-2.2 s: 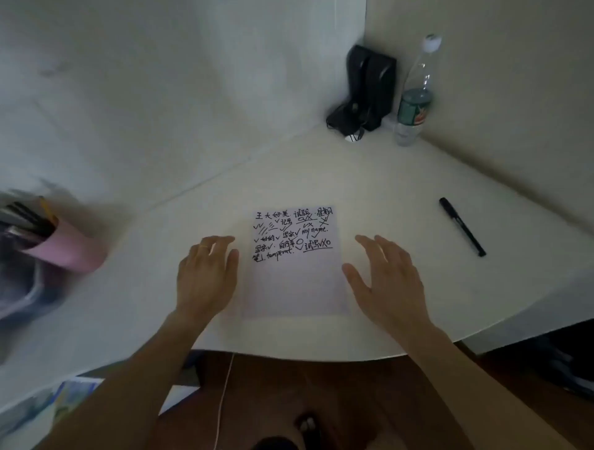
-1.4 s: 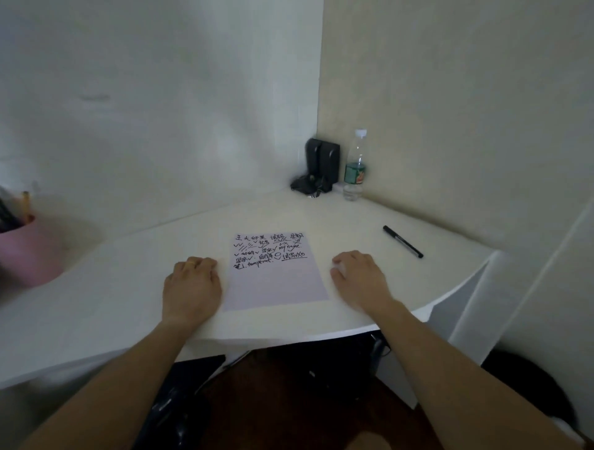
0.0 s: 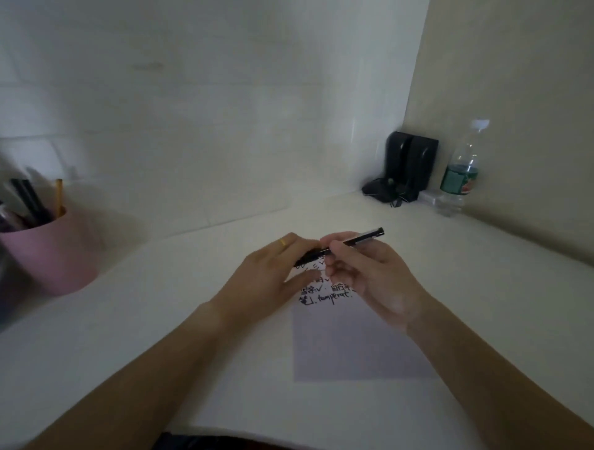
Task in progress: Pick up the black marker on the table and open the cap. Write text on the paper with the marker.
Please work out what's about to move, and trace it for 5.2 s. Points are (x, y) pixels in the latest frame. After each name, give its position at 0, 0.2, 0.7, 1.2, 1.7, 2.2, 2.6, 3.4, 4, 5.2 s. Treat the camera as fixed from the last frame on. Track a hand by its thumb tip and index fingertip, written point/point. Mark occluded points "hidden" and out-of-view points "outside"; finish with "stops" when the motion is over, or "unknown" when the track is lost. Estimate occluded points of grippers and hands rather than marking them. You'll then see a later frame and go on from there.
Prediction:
black marker: (342, 246) (342, 253) (389, 250) (351, 288) (345, 294) (352, 290) (366, 276) (358, 290) (361, 289) (369, 287)
black marker cap: (307, 258) (311, 270) (288, 257) (289, 266) stops
left hand: (316, 270)/(318, 246) (316, 269)/(310, 267) (280, 253)/(257, 278) (291, 291)/(280, 282) (297, 295)/(282, 282) (298, 293)/(280, 284) (297, 294)/(284, 284) (296, 294)/(279, 283) stops
right hand: (334, 246)/(320, 245) (337, 246)/(322, 255) (380, 239)/(370, 249) (332, 293)/(329, 295) (329, 299)/(324, 300) (336, 295)/(332, 295) (341, 285)/(335, 279) (335, 301)/(331, 300) (337, 300)/(332, 298) (340, 297)/(337, 296)

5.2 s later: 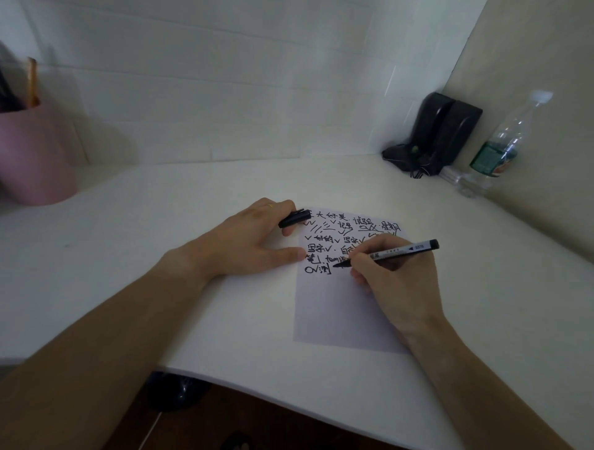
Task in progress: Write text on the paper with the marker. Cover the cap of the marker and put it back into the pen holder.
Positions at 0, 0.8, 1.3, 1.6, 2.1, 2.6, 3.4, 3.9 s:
black marker: (386, 254) (386, 254) (384, 253) (389, 252) (397, 246) (416, 228) (392, 221) (374, 224)
black marker cap: (295, 218) (294, 218) (295, 218) (295, 218) (295, 218) (299, 216) (316, 208) (327, 218)
left hand: (305, 251)/(285, 235) (304, 251)/(283, 237) (304, 251)/(284, 236) (304, 251)/(284, 236) (304, 250)/(282, 236) (292, 208)/(310, 212) (308, 208)/(312, 205) (316, 216)/(317, 212)
right hand: (353, 259)/(350, 258) (356, 258)/(353, 256) (355, 255)/(353, 254) (358, 254)/(355, 254) (364, 245)/(368, 239) (409, 218)/(402, 209) (401, 218)/(388, 211) (390, 222)/(375, 215)

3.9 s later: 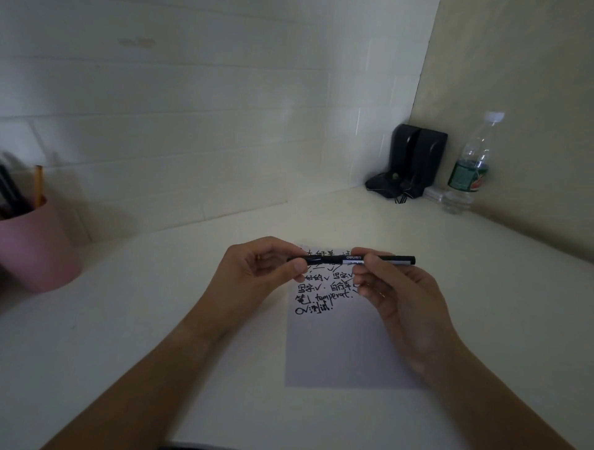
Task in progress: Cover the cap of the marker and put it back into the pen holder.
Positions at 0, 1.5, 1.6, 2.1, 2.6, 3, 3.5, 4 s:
black marker: (360, 260) (253, 279) (225, 290) outside (22, 192) (40, 205) stops
black marker cap: (316, 260) (269, 239) (241, 252) outside (22, 186) (40, 199) stops
left hand: (301, 263)/(302, 258) (217, 228)/(233, 229) (164, 261)/(170, 273) (15, 328)/(24, 336) (19, 326)/(28, 329) (19, 330)/(23, 337) (251, 327)/(240, 326) (289, 324)/(280, 307)
right hand: (369, 259)/(355, 254) (246, 274)/(272, 216) (210, 282)/(235, 232) outside outside (2, 211)/(14, 203) (377, 336)/(377, 308) (439, 343)/(437, 319)

